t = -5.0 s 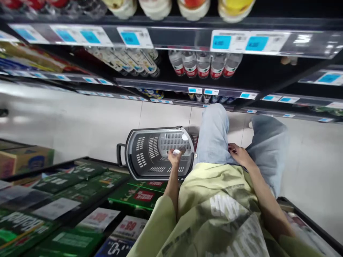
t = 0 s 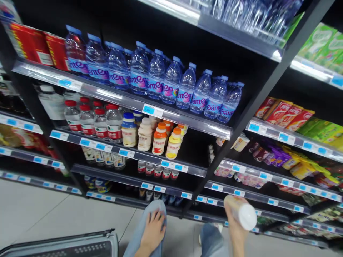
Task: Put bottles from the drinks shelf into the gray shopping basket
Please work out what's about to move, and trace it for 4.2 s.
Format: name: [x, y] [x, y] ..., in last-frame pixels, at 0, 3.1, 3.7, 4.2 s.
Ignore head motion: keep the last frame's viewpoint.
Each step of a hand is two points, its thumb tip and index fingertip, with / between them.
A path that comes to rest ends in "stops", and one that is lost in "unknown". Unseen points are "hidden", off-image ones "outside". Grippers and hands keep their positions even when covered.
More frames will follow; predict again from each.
white-lidded pale yellow drink cup: [240, 212] outside outside outside
right hand: [223, 208]/[232, 203] [191, 243]/[192, 237] [182, 254]/[186, 241] [188, 250]/[185, 242]

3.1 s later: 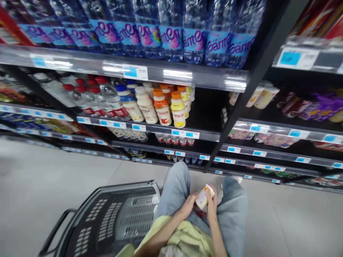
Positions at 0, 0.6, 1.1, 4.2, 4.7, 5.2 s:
white-lidded pale yellow drink cup: [204, 198] [201, 200] [196, 202] [158, 223] hidden hidden
right hand: [207, 190]/[209, 185] [201, 196]/[204, 188] [205, 194]/[203, 189] [161, 209]/[157, 208] stops

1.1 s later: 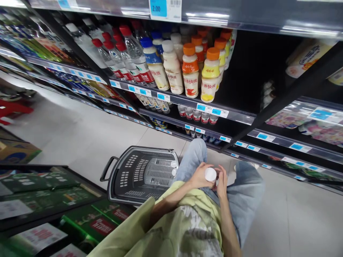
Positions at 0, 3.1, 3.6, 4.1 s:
white-lidded pale yellow drink cup: [211, 176] [173, 180] hidden hidden
left hand: [212, 186]/[214, 167] [176, 180]/[175, 180] unknown
right hand: [220, 172]/[218, 166] [178, 173]/[175, 171] stops

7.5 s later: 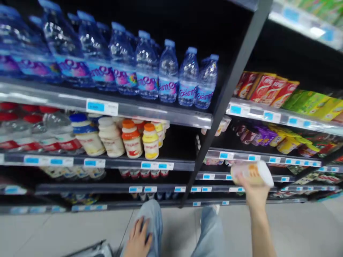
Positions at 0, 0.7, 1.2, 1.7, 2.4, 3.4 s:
white-lidded pale yellow drink cup: [252, 174] outside outside outside outside outside
right hand: [236, 175]/[247, 171] outside outside outside outside outside

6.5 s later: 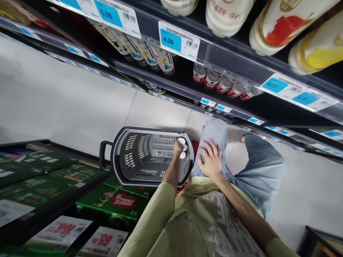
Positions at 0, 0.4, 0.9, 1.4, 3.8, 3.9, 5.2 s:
white-lidded pale yellow drink cup: hidden hidden hidden outside outside [275, 177] [239, 169]
left hand: [183, 145]/[179, 137] [181, 148]/[177, 143] [202, 146]/[203, 144] [224, 151]/[220, 145] [232, 160]/[234, 153] [240, 167]/[241, 160] [250, 186]/[247, 169]
right hand: [200, 155]/[198, 149] [200, 155]/[198, 149] [202, 154]/[200, 147] [221, 160]/[222, 150] outside [320, 206]/[324, 204] [269, 183]/[263, 180]

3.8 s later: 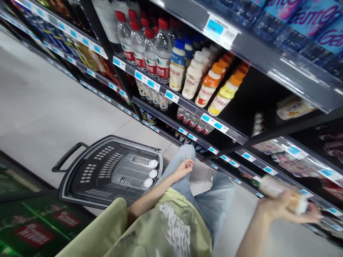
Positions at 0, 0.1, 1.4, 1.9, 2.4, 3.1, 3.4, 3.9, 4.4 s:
white-lidded pale yellow drink cup: [283, 195] [231, 203] [202, 194] [202, 196] [200, 195] [201, 193] [200, 198] stops
left hand: [192, 170]/[193, 164] [197, 178]/[199, 172] [205, 200]/[206, 189] [207, 194]/[206, 197] [204, 205]/[206, 189] [205, 198]/[204, 191] [206, 197]/[207, 193] [205, 201]/[206, 191] [203, 213]/[209, 189]
right hand: [287, 189]/[313, 199] [242, 198]/[248, 203] [219, 195]/[217, 197] [221, 196]/[217, 197] [216, 192]/[215, 196] [210, 190]/[213, 192] [216, 194]/[217, 194] stops

